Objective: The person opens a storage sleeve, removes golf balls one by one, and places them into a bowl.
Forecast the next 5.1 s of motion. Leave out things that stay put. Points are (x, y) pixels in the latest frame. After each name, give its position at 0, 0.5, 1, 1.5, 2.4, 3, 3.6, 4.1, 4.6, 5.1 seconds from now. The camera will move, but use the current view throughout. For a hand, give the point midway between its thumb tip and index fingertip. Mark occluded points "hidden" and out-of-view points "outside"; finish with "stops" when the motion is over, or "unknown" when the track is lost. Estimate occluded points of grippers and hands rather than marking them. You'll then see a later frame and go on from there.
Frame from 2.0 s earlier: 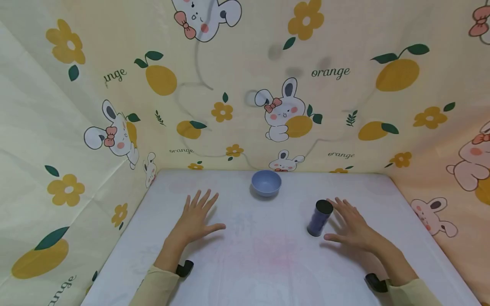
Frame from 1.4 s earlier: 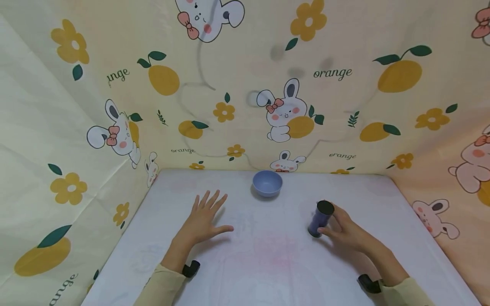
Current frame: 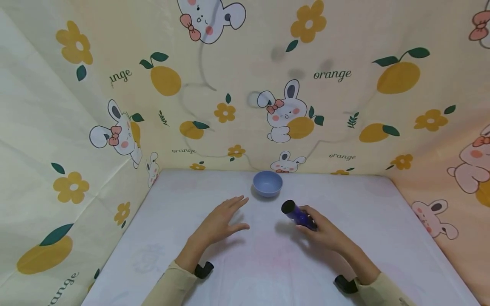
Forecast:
clear plastic tube sleeve: (302, 218) (287, 221) (280, 225) stops
black tube cap: (288, 207) (271, 214) (262, 219) stops
blue golf ball: (294, 212) (278, 218) (270, 222) stops
blue golf ball: (302, 218) (288, 223) (282, 226) stops
blue golf ball: (310, 224) (298, 227) (292, 230) stops
left hand: (253, 212) (260, 217) (268, 219) (268, 221) (267, 226) (267, 222) (268, 225) (268, 228) (269, 224) (268, 224)
right hand: (300, 218) (286, 224) (280, 227) stops

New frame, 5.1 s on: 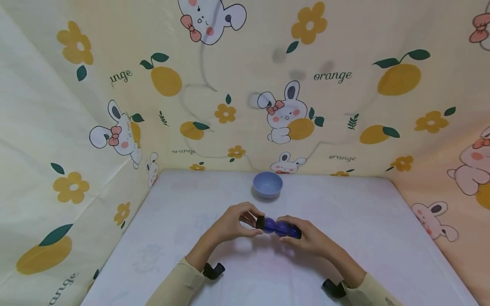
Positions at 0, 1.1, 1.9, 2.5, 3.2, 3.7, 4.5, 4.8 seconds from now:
clear plastic tube sleeve: (281, 228) (287, 224) (290, 223) (292, 221) (292, 220) (290, 222) (287, 224) (286, 224)
black tube cap: (260, 223) (253, 215) (241, 218) (237, 219) stops
blue golf ball: (269, 225) (275, 221) (279, 219) (281, 217) (280, 217) (278, 218) (274, 222) (275, 222)
blue golf ball: (282, 229) (288, 225) (292, 224) (294, 222) (293, 221) (291, 223) stops
blue golf ball: (294, 232) (300, 229) (303, 228) (305, 225) (306, 226) (304, 226) stops
left hand: (268, 225) (257, 215) (247, 218) (242, 218) (245, 212) (264, 213) (272, 219) (273, 221)
right hand: (282, 229) (287, 227) (291, 225) stops

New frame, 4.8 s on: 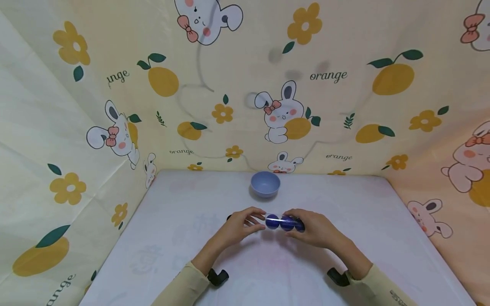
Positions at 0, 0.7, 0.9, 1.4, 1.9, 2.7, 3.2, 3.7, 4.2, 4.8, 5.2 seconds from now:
blue golf ball: (273, 221) (271, 219) (271, 218) (269, 217) (261, 217) (255, 205) (257, 196) (258, 189) (261, 187) (266, 187) (266, 187)
blue golf ball: (287, 223) (286, 220) (286, 219) (285, 218) (276, 219) (278, 223) stops
left hand: (271, 220) (269, 218) (270, 217) (269, 217) (266, 217) (260, 206) (262, 196) (263, 190) (266, 186) (265, 188) (263, 190)

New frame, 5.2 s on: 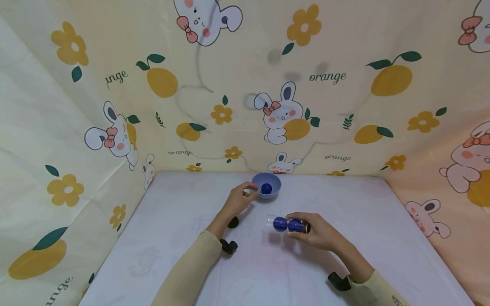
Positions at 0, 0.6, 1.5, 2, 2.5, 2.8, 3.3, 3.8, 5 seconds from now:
blue golf ball: (280, 224) (281, 223) (280, 221) (280, 221) (279, 221) (279, 221) (278, 221) (271, 220) (266, 220)
blue golf ball: (295, 225) (295, 225) (295, 222) (294, 222) (294, 221) (294, 221) (293, 221) (285, 221) (281, 221)
left hand: (262, 190) (260, 199) (267, 213) (271, 219) stops

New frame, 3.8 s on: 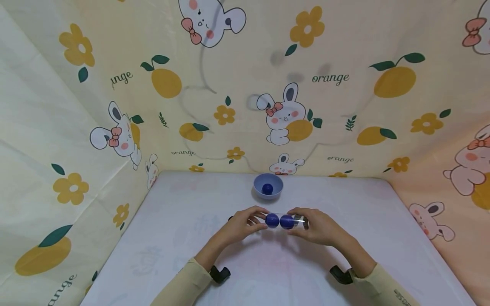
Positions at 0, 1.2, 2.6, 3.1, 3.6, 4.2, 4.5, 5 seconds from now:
blue golf ball: (273, 220) (268, 220) (263, 216) (259, 209) (260, 200) (260, 191) (260, 188) (261, 186)
left hand: (273, 219) (272, 220) (267, 215) (264, 208) (265, 200) (265, 191) (265, 188) (265, 186)

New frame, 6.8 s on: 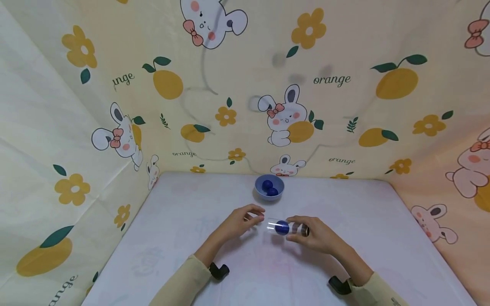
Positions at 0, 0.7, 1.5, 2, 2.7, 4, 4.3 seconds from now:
blue golf ball: (282, 228) (282, 229) (282, 228) (279, 227) (268, 226) (262, 207) (263, 204)
left hand: (268, 215) (272, 226) (273, 225) (274, 225) (272, 225) (266, 208) (268, 204)

